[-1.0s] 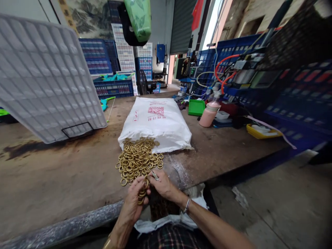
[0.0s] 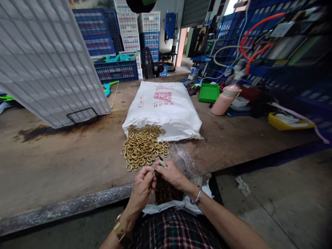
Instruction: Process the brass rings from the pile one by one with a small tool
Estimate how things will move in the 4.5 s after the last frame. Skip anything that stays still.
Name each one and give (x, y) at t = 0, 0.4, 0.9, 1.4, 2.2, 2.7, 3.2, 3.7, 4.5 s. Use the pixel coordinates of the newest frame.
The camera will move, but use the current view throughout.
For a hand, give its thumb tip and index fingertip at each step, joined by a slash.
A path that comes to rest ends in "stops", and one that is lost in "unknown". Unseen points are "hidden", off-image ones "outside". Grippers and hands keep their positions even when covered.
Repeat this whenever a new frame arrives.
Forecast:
small thread snips: (162, 163) (164, 163) (156, 172) (170, 151) (175, 151) (176, 151) (172, 160) (167, 165) (163, 167)
handful of brass rings: (150, 186) (149, 186) (150, 187) (156, 209) hidden hidden hidden hidden hidden
brass ring: (155, 171) (154, 170) (152, 173) (163, 196) hidden hidden hidden hidden hidden
brass ring: hidden hidden hidden hidden hidden hidden (162, 166) (158, 176) (157, 177)
left hand: (154, 170)/(154, 173) (153, 171)/(152, 173) (153, 171)/(152, 174) (163, 194)/(164, 195) (164, 190)/(164, 197) unknown
right hand: (154, 166)/(155, 172) (157, 164)/(154, 168) (162, 174)/(157, 172) (168, 151)/(169, 147) (171, 151)/(170, 152) (172, 152)/(171, 150) (164, 165)/(163, 163) (158, 172)/(159, 172) (157, 169)/(158, 179)

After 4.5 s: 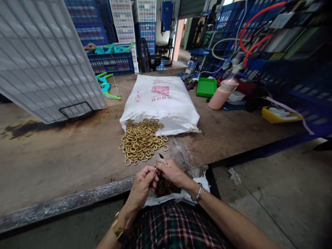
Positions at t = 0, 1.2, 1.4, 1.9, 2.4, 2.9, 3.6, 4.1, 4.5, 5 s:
small thread snips: (162, 160) (157, 170) (165, 154) (167, 147) (161, 157) (160, 158) (155, 167) (166, 148) (166, 136) (160, 155)
brass ring: (156, 169) (153, 171) (157, 173) (148, 179) hidden hidden hidden hidden (147, 184) hidden
brass ring: (165, 148) (165, 148) (164, 151) (160, 159) (156, 168) (153, 166) (151, 169) (154, 170) (151, 173) hidden
left hand: (156, 169)/(157, 174) (154, 170)/(153, 177) (156, 173)/(157, 180) (149, 167)/(148, 175) (156, 171)/(158, 167) (153, 165)/(154, 171) (150, 164)/(151, 171) (154, 170)/(158, 180) (152, 169)/(153, 168) (151, 154)/(152, 158)
right hand: (156, 163)/(158, 171) (162, 171)/(158, 170) (168, 157)/(165, 155) (166, 149)/(167, 146) (155, 162)/(155, 166) (154, 162)/(157, 166) (159, 170)/(155, 171) (167, 150)/(164, 149) (166, 138)/(168, 137) (162, 157)/(157, 155)

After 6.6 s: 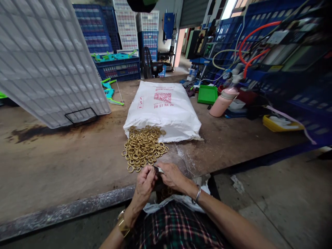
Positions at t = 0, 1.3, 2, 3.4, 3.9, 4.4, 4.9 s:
small thread snips: (159, 170) (164, 152) (168, 150) (159, 159) (160, 160) (162, 162) (156, 168)
brass ring: hidden hidden (162, 149) (152, 163) (154, 164) (154, 164) (151, 168)
left hand: (155, 168)/(155, 176) (151, 157)/(150, 158) (149, 159)/(148, 163) (152, 163)/(152, 167) (153, 164)/(152, 168) (152, 164)/(152, 169) (151, 164)/(152, 170)
right hand: (162, 173)/(157, 172) (159, 152)/(156, 153) (160, 150)/(158, 155) (153, 161)/(155, 166) (154, 162)/(156, 167) (158, 161)/(157, 167) (160, 171)/(156, 171)

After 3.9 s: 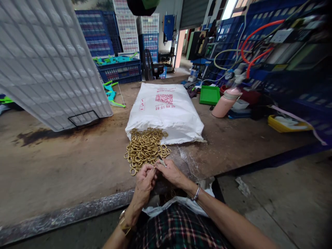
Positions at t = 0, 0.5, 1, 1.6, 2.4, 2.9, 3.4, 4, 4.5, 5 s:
small thread snips: (162, 163) (164, 165) (158, 171) (165, 156) (164, 152) (160, 163) (161, 162) (162, 162) (163, 160) (162, 168)
brass ring: (156, 167) (156, 167) (154, 172) (157, 174) (151, 178) hidden hidden hidden hidden hidden
brass ring: hidden hidden hidden hidden hidden (153, 165) (155, 165) (156, 165) (155, 167) (159, 170)
left hand: (155, 167)/(155, 171) (154, 168)/(154, 173) (154, 168)/(154, 174) (157, 173)/(157, 180) (154, 165)/(153, 168) (154, 165)/(154, 168) unknown
right hand: (157, 165)/(159, 170) (160, 164)/(160, 170) (163, 175)/(158, 174) (167, 160)/(164, 159) (163, 154)/(161, 153) (157, 165)/(156, 166) (157, 165)/(160, 167) (157, 165)/(158, 168) (157, 162)/(158, 168) (168, 172)/(162, 172)

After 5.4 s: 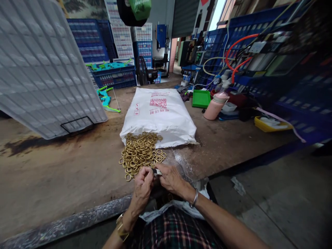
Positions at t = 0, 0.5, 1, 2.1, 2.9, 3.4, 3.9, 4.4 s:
small thread snips: (157, 172) (167, 153) (160, 148) (159, 161) (158, 165) (155, 171) (154, 170) (170, 153)
brass ring: hidden hidden hidden (154, 171) (151, 171) (150, 172) (149, 172) (147, 175)
left hand: (153, 170)/(153, 176) (152, 170)/(152, 177) (147, 171)/(148, 171) (152, 172)/(155, 167) (150, 170)/(151, 177) (149, 168)/(150, 174) (149, 168)/(149, 176) (147, 168)/(150, 172)
right hand: (163, 176)/(156, 174) (167, 156)/(166, 155) (160, 150)/(161, 149) (156, 171)/(155, 169) (152, 168)/(156, 172) (159, 174)/(155, 175) (159, 173)/(155, 171) (168, 154)/(168, 154)

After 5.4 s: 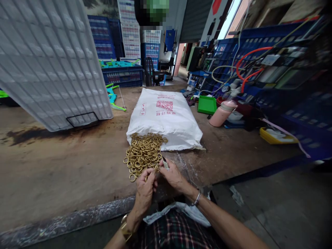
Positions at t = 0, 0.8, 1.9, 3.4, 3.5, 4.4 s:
small thread snips: (165, 163) (164, 167) (160, 173) (194, 210) (191, 191) (173, 175)
brass ring: hidden hidden (172, 163) (172, 163) (172, 163) (166, 175)
left hand: (155, 170)/(156, 173) (157, 172)/(158, 177) (157, 172)/(156, 179) (174, 205)/(174, 201) (172, 205)/(172, 200) (169, 178)/(165, 175)
right hand: (159, 167)/(160, 168) (157, 167)/(160, 173) (166, 176)/(161, 173) (185, 207)/(182, 211) (184, 188)/(179, 187) (173, 177)/(169, 175)

